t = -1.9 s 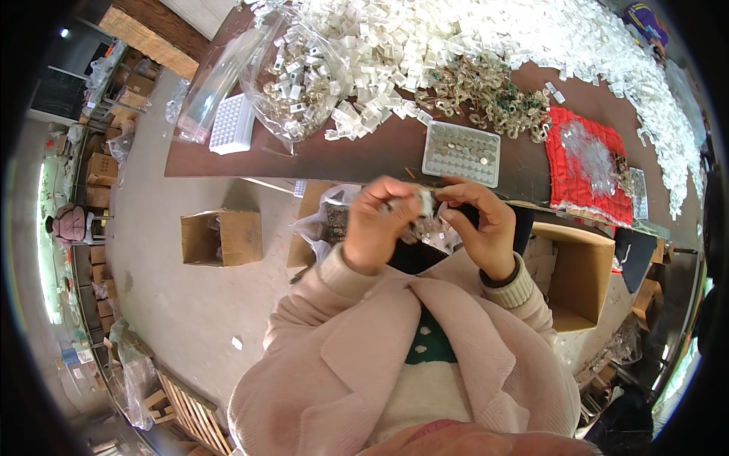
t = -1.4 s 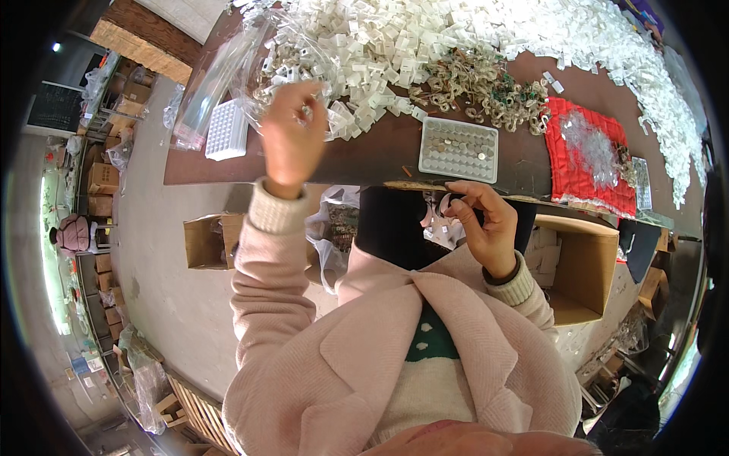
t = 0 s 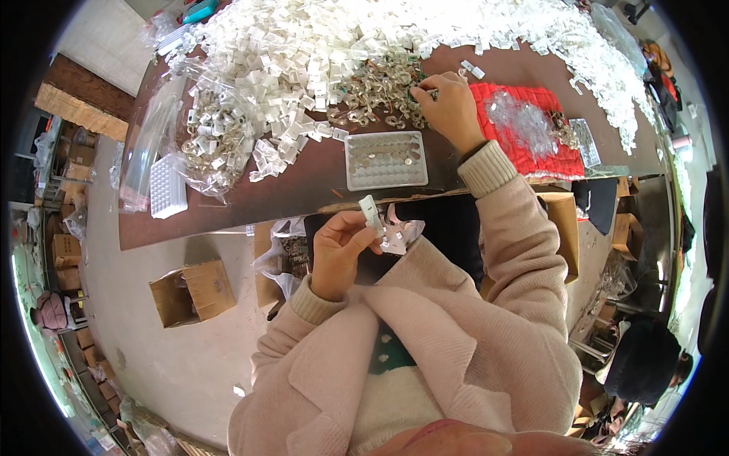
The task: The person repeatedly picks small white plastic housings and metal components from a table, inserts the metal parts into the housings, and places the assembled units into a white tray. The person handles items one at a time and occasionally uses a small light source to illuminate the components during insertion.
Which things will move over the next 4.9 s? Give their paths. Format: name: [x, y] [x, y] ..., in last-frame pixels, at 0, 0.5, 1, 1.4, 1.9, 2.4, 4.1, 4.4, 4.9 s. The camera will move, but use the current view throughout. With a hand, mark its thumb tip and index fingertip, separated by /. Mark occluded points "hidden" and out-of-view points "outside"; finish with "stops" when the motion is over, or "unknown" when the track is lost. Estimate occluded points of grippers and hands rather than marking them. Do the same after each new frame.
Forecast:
white hinged plastic housing: [371, 213] [367, 214] [367, 212] [367, 221] [355, 216] [348, 223] [341, 221] stops
coiled LED wire with circuit board: [432, 93] [426, 75] [435, 149] [388, 225] [387, 221] [386, 234] [387, 234] [384, 230] [387, 235]
left hand: [367, 229]/[369, 217] [364, 230]/[365, 218] [365, 228]/[372, 214] [367, 240]/[369, 213] [362, 239]/[359, 218] [362, 242]/[350, 227] [355, 238]/[335, 236] [350, 240]/[329, 239] [349, 241]/[327, 238]
right hand: [414, 90]/[422, 88] [431, 69]/[429, 66] [440, 154]/[438, 137] [391, 224]/[388, 209] [396, 222]/[392, 211] [381, 238]/[374, 224] [367, 239]/[371, 213] [371, 234]/[375, 207] [364, 239]/[368, 211]

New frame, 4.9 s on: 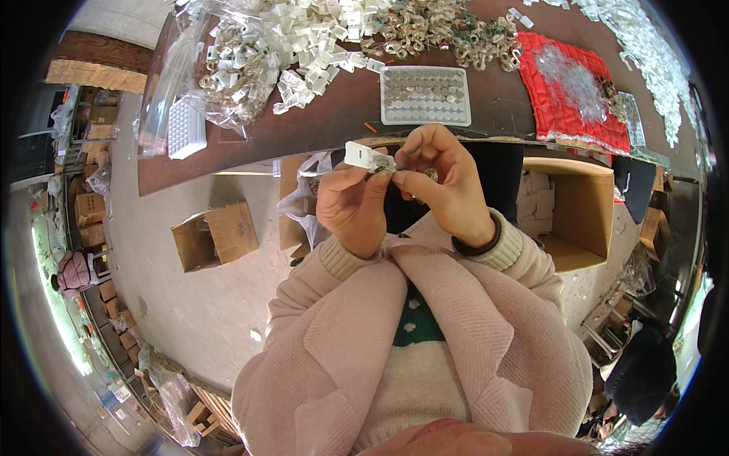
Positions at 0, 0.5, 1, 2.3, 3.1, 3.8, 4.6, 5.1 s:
white hinged plastic housing: [369, 158] [368, 153] [367, 143] [387, 129] [392, 137] [392, 135] [384, 138] [400, 149]
coiled LED wire with circuit board: [424, 174] [425, 172] [415, 173] [406, 175] [403, 191] [403, 181] [396, 192] [396, 202]
left hand: [379, 178]/[355, 173] [377, 176]/[356, 167] [362, 163]/[358, 155] [376, 148]/[377, 137] [377, 153]/[382, 144] [380, 148]/[383, 142] [375, 153]/[378, 145] [380, 158]/[389, 152]
right hand: [397, 177]/[404, 146] [400, 172]/[410, 147] [388, 177]/[397, 156] [419, 133]/[416, 121] [412, 145]/[404, 132] [469, 101]/[469, 91] [402, 163]/[395, 145] [403, 136]/[398, 128]

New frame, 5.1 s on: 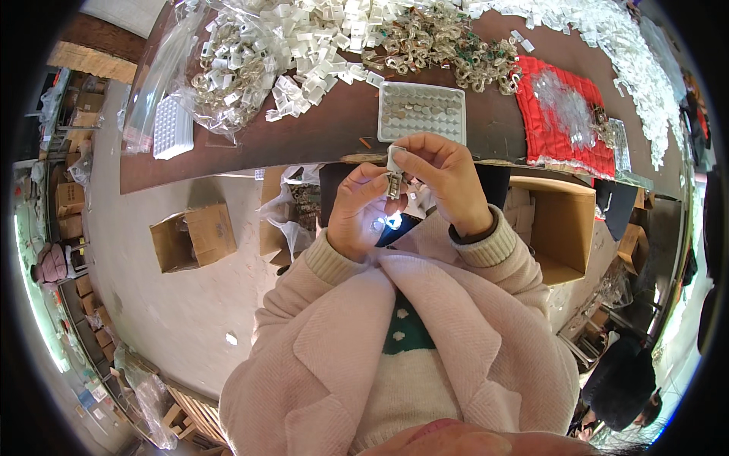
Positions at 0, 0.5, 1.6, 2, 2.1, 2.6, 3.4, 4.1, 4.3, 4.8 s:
white hinged plastic housing: [395, 169] [385, 178] [397, 177] [412, 178] [411, 180] [404, 188] [349, 163] hidden hidden hidden
coiled LED wire with circuit board: [388, 221] [389, 221] [402, 212] [412, 217] [412, 217] [399, 223] [357, 196] [347, 188] [349, 189] [358, 184]
white hinged plastic housing: [371, 78] [371, 78] [371, 78] [371, 78] [371, 78] [371, 78] [357, 73] [339, 137] [335, 140] [345, 138]
left hand: [375, 177]/[384, 171] [359, 172]/[382, 157] [381, 165]/[391, 169] [398, 175]/[406, 161] [392, 175]/[401, 162] [394, 184]/[393, 172] [340, 156]/[349, 145] [328, 144]/[342, 142] [330, 149]/[340, 141] [339, 149]/[350, 136]
right hand: [400, 155]/[394, 147] [398, 189]/[391, 177] [536, 133]/[540, 125] [466, 168]/[457, 154] [439, 181]/[431, 160] [422, 191]/[414, 176] [369, 84]/[374, 83] [433, 90]/[422, 76] [525, 43]/[525, 39] [518, 61]/[519, 57]

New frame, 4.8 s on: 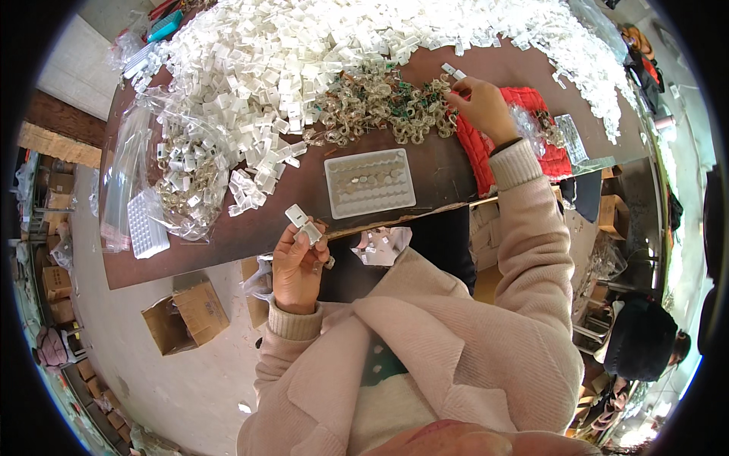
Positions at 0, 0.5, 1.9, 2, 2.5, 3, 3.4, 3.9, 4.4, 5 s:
white hinged plastic housing: hidden hidden [311, 262] [308, 262] [310, 275] [306, 277] [307, 279] [310, 278] [306, 279] [305, 278]
coiled LED wire with circuit board: [325, 262] [332, 263] [350, 267] [349, 269] [345, 268] [341, 267] [338, 266] hidden hidden [337, 266]
white hinged plastic housing: [303, 223] [311, 223] [317, 242] [317, 242] [328, 252] [318, 244] [313, 246] [322, 245] [312, 245] [311, 245]
coiled LED wire with circuit board: [442, 90] [456, 77] [379, 257] [385, 260] [383, 252] [372, 262] [368, 254] [379, 253] [367, 255] [366, 252]
left hand: [301, 235]/[308, 218] [307, 234]/[315, 218] [330, 251]/[317, 243] [327, 252]/[317, 241] [341, 261]/[326, 250] [332, 260]/[315, 257] [327, 261]/[310, 256] [327, 257]/[311, 254] [321, 258]/[306, 255] [317, 258]/[304, 257]
right hand: [453, 95]/[454, 89] [481, 72]/[473, 61] [355, 255]/[357, 244] [359, 252]/[360, 244] [358, 255]/[354, 247] [352, 264]/[343, 254] [349, 259]/[346, 240] [355, 250]/[356, 234] [344, 261]/[346, 241] [343, 255]/[350, 231]

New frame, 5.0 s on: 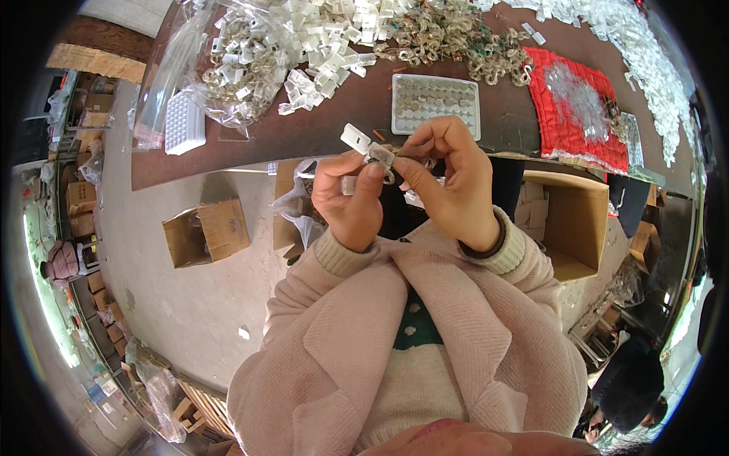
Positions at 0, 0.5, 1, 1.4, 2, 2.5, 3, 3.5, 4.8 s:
white hinged plastic housing: [349, 185] [345, 172] [355, 167] [360, 162] [364, 163] [365, 166] [365, 168] [357, 168] hidden
white hinged plastic housing: [367, 146] [363, 137] [379, 138] [389, 132] [394, 135] [395, 136] [396, 137] [383, 135] [386, 142]
coiled LED wire with circuit board: [424, 169] [391, 173] [398, 180] [407, 175] [409, 180] [409, 180] [405, 187] [393, 184] [396, 198]
left hand: [368, 165]/[353, 160] [359, 153]/[357, 146] [373, 154]/[370, 143] [377, 149]/[379, 138] [379, 149]/[384, 142] [383, 150]/[384, 141] [384, 154]/[385, 143] [379, 155]/[377, 147] [372, 159]/[380, 156]
right hand: [398, 165]/[412, 140] [447, 137]/[445, 123] [460, 110]/[459, 100] [455, 113]/[452, 103] [453, 118]/[441, 107] [436, 128]/[431, 116] [419, 157]/[405, 136] [406, 166]/[387, 138] [398, 173]/[395, 153]

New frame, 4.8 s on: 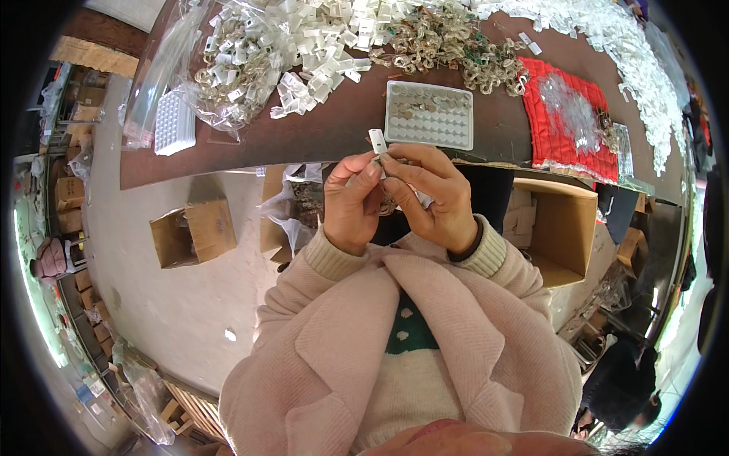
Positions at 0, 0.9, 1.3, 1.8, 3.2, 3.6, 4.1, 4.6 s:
white hinged plastic housing: hidden [376, 199] [383, 199] hidden hidden [382, 186] [383, 187] [380, 179]
white hinged plastic housing: [379, 150] [384, 172] [383, 171] [403, 174] [424, 181] [418, 183] [418, 182] [390, 166]
coiled LED wire with circuit board: [387, 206] [395, 215] [398, 214] [411, 211] [419, 211] [412, 212] [412, 210] [398, 198]
left hand: [364, 167]/[372, 164] [362, 166]/[380, 156] [359, 175]/[386, 160] [390, 163]/[400, 167] [411, 177]/[412, 166] [409, 182]/[405, 170] [410, 184]/[407, 170] [372, 150]/[394, 148]
right hand: [391, 182]/[389, 162] [397, 187]/[393, 173] [400, 186]/[396, 175] [534, 139]/[539, 129] [446, 190]/[442, 164] [432, 193]/[427, 168] [433, 180]/[434, 172] [518, 85]/[518, 70]

